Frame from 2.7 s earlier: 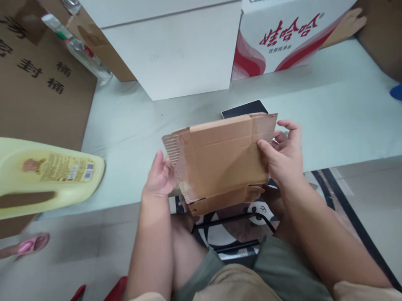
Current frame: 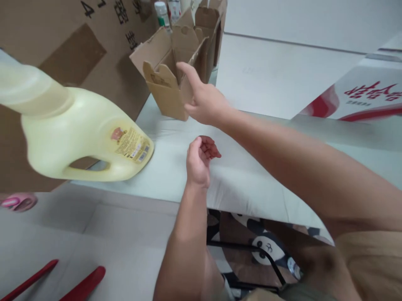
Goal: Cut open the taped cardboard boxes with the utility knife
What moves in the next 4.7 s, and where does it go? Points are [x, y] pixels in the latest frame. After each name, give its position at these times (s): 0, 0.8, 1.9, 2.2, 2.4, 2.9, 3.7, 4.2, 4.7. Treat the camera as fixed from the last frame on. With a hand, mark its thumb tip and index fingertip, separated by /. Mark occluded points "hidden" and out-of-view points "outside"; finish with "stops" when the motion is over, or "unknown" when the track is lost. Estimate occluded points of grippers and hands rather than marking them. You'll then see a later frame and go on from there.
small taped cardboard box: [170, 79] [261, 176] [280, 186] [276, 179] [273, 182] [273, 185] [277, 185] [269, 180] [233, 133]
left hand: [201, 136]/[211, 145] [208, 141]/[229, 140] [341, 194]/[315, 166] [334, 191]/[306, 164] [332, 188]/[299, 164] [339, 201]/[303, 173] [311, 182]/[305, 174] [304, 176]/[293, 169] [273, 180]/[267, 181]
right hand: [188, 101]/[182, 79] [336, 204]/outside outside outside outside outside/[401, 233] outside/[383, 226] outside/[374, 206] outside/[377, 212]

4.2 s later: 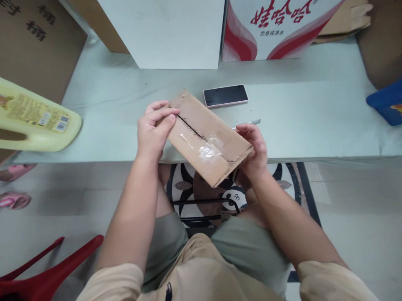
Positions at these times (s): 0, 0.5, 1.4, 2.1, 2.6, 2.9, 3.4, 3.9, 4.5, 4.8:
small taped cardboard box: [207, 139] [158, 94] [186, 125] [189, 123] [197, 124] [200, 126] stops
white utility knife: [249, 124] [249, 124] [249, 124] [235, 133] [305, 91] [263, 122] [261, 141] [262, 144] [262, 158] [266, 157]
left hand: [177, 115]/[174, 112] [148, 124]/[158, 129] [174, 132]/[179, 122] [173, 130]/[180, 122] [173, 132]/[188, 124] [177, 136]/[193, 127] stops
right hand: [255, 140]/[236, 130] [231, 150]/[213, 128] [214, 157]/[204, 151] [228, 142]/[230, 141] [280, 98]/[286, 89] [267, 106]/[240, 111] [226, 135]/[222, 145] [225, 136]/[223, 148] [227, 144]/[223, 158] [234, 145]/[228, 157]

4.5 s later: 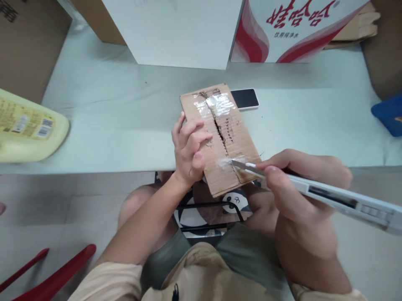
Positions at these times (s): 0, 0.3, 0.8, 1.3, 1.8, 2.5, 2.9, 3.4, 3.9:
small taped cardboard box: [220, 140] [221, 140] [221, 139] [223, 139] [225, 145] [218, 133] [218, 132] [219, 133] [215, 133]
white utility knife: [320, 192] [319, 188] [318, 198] [331, 174] [281, 140] [296, 137] [288, 139] [284, 138] [285, 128]
left hand: [198, 153]/[212, 139] [198, 153]/[211, 140] [198, 153]/[212, 139] [200, 155]/[212, 139] [201, 158]/[212, 141] [193, 146]/[203, 130] [193, 145]/[204, 130] [194, 145]/[205, 130] [190, 146]/[199, 131]
right hand: [266, 167]/[261, 184] [270, 167]/[263, 181] [259, 173]/[254, 185] [330, 157]/[300, 167] [270, 138]/[257, 131] [308, 126]/[285, 132] [290, 134]/[280, 131] [282, 135]/[275, 129] [280, 126]/[276, 116]

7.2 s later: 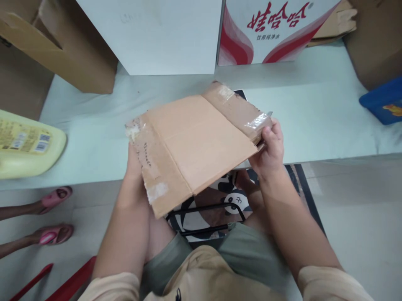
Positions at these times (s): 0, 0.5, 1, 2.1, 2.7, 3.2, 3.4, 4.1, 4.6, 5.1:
small taped cardboard box: [198, 146] [177, 129] [184, 128] outside [339, 23] stops
small taped cardboard box: [68, 48] [68, 48] [68, 48] [68, 48] [68, 48] [68, 48] [68, 45] [203, 141] [200, 146] [197, 148]
right hand: [263, 127]/[250, 119] [243, 127]/[245, 126] [242, 127]/[250, 126] outside [259, 95]/[262, 91] [89, 81]/[76, 73] [76, 79]/[69, 76] [224, 148]/[241, 126] [230, 153]/[225, 138] [235, 151]/[226, 140]

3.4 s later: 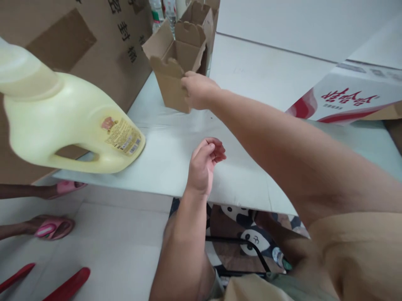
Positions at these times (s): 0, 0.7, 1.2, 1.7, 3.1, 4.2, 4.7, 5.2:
small taped cardboard box: [176, 69] [287, 180] [270, 180] [269, 181] [268, 182] [267, 183] [251, 151] [284, 155]
left hand: [216, 143]/[219, 147] [265, 154]/[266, 154] [264, 154]/[269, 147] [265, 150]/[264, 143] [259, 153]/[269, 152] [270, 154]/[275, 154] [232, 139]/[239, 137] unknown
right hand: [187, 99]/[183, 95] [330, 198]/[361, 186] [346, 207]/[325, 188] [358, 209]/[326, 190] [351, 201]/[319, 185] [343, 201]/[310, 184] [330, 189]/[292, 182] [352, 206]/[333, 173]

